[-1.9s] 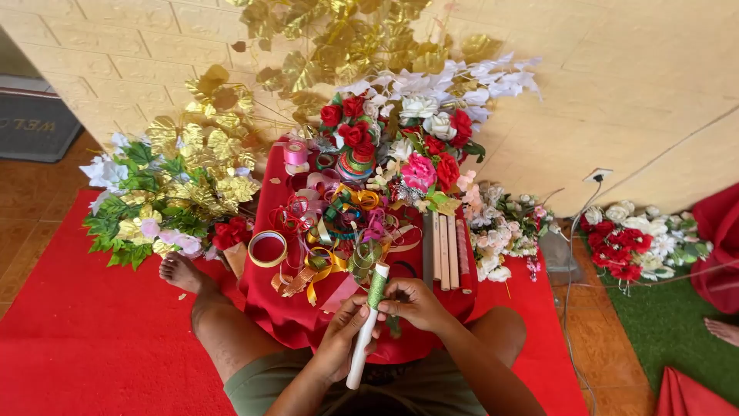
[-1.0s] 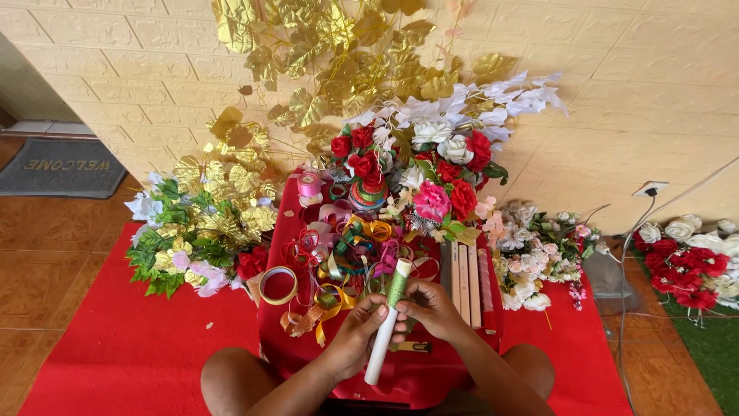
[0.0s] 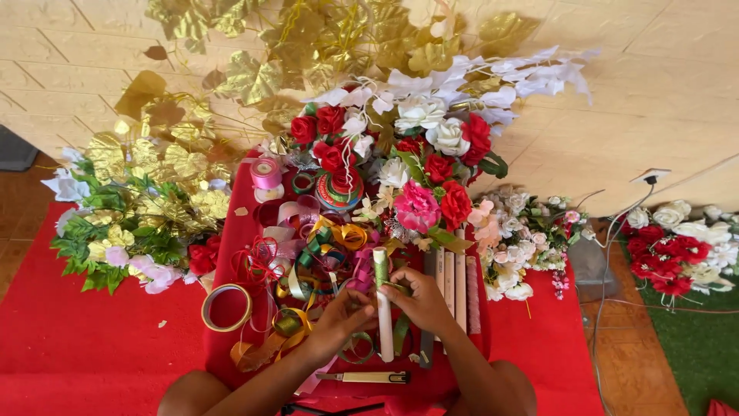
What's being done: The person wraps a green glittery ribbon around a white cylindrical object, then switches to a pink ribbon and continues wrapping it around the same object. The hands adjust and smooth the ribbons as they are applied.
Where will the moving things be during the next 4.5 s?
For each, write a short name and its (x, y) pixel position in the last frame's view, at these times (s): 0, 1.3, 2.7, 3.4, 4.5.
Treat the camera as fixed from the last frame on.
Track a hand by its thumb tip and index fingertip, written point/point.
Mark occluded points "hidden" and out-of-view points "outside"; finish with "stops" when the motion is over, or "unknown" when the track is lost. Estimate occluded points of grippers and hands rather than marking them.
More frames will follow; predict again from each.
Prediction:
left hand: (372, 309)/(368, 305) (373, 327)/(388, 317) (370, 319)/(388, 315) (374, 329)/(372, 326) (370, 318)/(386, 320)

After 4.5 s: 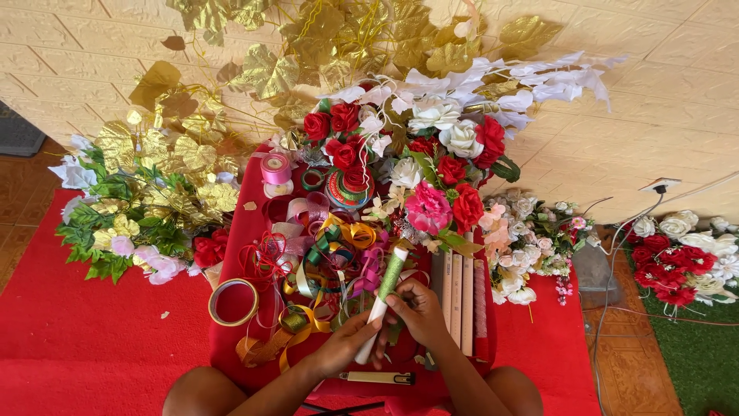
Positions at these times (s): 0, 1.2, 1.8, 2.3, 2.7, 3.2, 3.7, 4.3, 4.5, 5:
white cylindrical tube: (381, 305) (380, 298) (379, 292) (383, 303) (386, 293) (383, 294) (388, 311) (395, 315) (394, 319) (389, 308)
green glittery ribbon: (390, 278) (388, 272) (387, 269) (392, 278) (398, 272) (392, 271) (399, 286) (411, 288) (410, 293) (403, 283)
left hand: (379, 321)/(394, 323) (371, 316)/(385, 326) (373, 314)/(382, 318) (371, 323)/(398, 330) (378, 322)/(386, 325) (373, 318)/(387, 328) (376, 339)/(392, 350) (372, 338)/(406, 351) (369, 339)/(407, 354) (369, 328)/(401, 341)
right hand: (389, 297)/(395, 302) (389, 294)/(392, 301) (391, 293)/(388, 295) (391, 299)/(397, 306) (394, 293)/(399, 302) (392, 294)/(392, 299) (401, 311)/(397, 318) (403, 321)/(397, 321) (402, 328)/(399, 329) (398, 313)/(394, 313)

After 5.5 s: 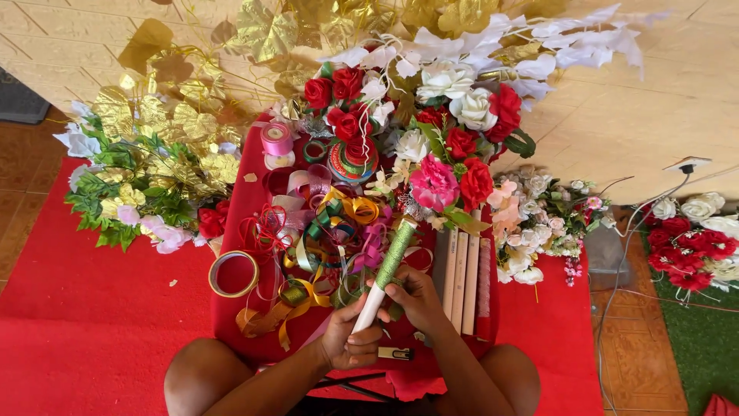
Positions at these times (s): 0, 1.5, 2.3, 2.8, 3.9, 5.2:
white cylindrical tube: (383, 278) (379, 264) (377, 267) (378, 272) (376, 283) (360, 275)
green glittery ribbon: (394, 255) (387, 243) (388, 247) (390, 254) (385, 268) (356, 266)
left hand: (363, 296)/(388, 320) (363, 282)/(378, 293) (359, 285)/(374, 303) (360, 288)/(375, 313) (360, 299)/(378, 321) (360, 267)/(356, 265)
right hand: (388, 286)/(389, 289) (388, 270)/(389, 278) (385, 276)/(380, 277) (382, 283)/(379, 286) (379, 295)/(381, 290) (369, 285)/(370, 284)

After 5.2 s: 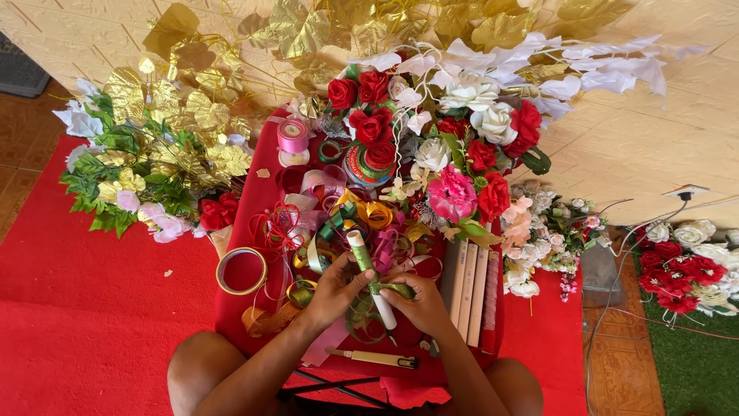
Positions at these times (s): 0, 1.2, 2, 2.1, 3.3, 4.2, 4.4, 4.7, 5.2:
white cylindrical tube: (372, 280) (352, 263) stops
green glittery ribbon: (368, 270) (344, 256) (345, 255) (345, 255) (345, 256) (347, 256) (347, 255) (350, 260) (352, 260)
left hand: (373, 272)/(368, 268) (347, 261)/(345, 243) (353, 264)/(344, 258) (353, 263)/(352, 252) (352, 265)/(353, 246) (353, 265)/(357, 249) (352, 264)/(356, 247) (352, 269)/(361, 250) (357, 271)/(364, 252)

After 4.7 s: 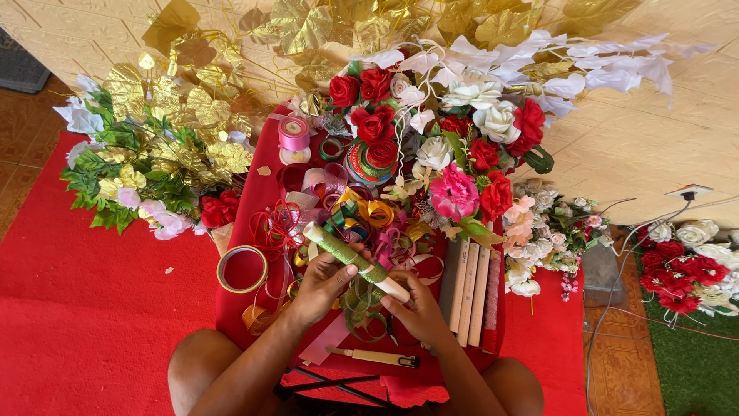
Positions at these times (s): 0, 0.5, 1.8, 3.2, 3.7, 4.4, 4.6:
white cylindrical tube: (357, 262) (358, 263) (360, 269) (362, 267) (359, 269) (375, 293) (374, 300)
green glittery ribbon: (352, 259) (355, 260) (357, 263) (356, 263) (354, 265) (368, 289) (366, 296)
left hand: (355, 268)/(364, 249) (359, 270)/(367, 251) (364, 272)/(368, 263) (371, 276)/(371, 274) (371, 279)/(365, 284) (387, 315)/(387, 290) (390, 325)/(397, 302)
right hand: (384, 299)/(383, 278) (393, 291)/(384, 301) (399, 284)/(392, 276) (382, 291)/(383, 271) (386, 291)/(385, 269) (401, 314)/(399, 292) (398, 321)/(395, 298)

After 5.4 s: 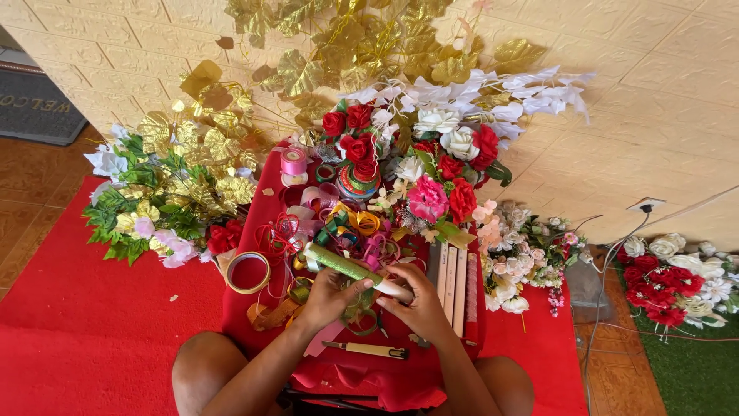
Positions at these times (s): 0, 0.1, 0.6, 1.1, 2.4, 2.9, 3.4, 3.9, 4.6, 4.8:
white cylindrical tube: (359, 273) (352, 268) (338, 258) (341, 261) (352, 271) stops
green glittery ribbon: (346, 267) (337, 261) (319, 256) (329, 259) (346, 268) stops
left hand: (371, 283)/(337, 294) (364, 275)/(364, 267) (344, 258)/(343, 257) (352, 263)/(330, 282) (362, 279)/(362, 277) (364, 280)/(360, 276) (362, 285)/(359, 280) (370, 275)/(371, 273) (366, 280)/(366, 267) (370, 284)/(367, 260)
right hand: (380, 298)/(383, 269) (396, 290)/(397, 260) (369, 291)/(363, 283) (366, 292)/(366, 292) (382, 281)/(381, 281) (382, 277)/(382, 277) (381, 276)/(385, 277) (383, 276)/(386, 280) (384, 280)/(384, 271) (385, 283)/(389, 274)

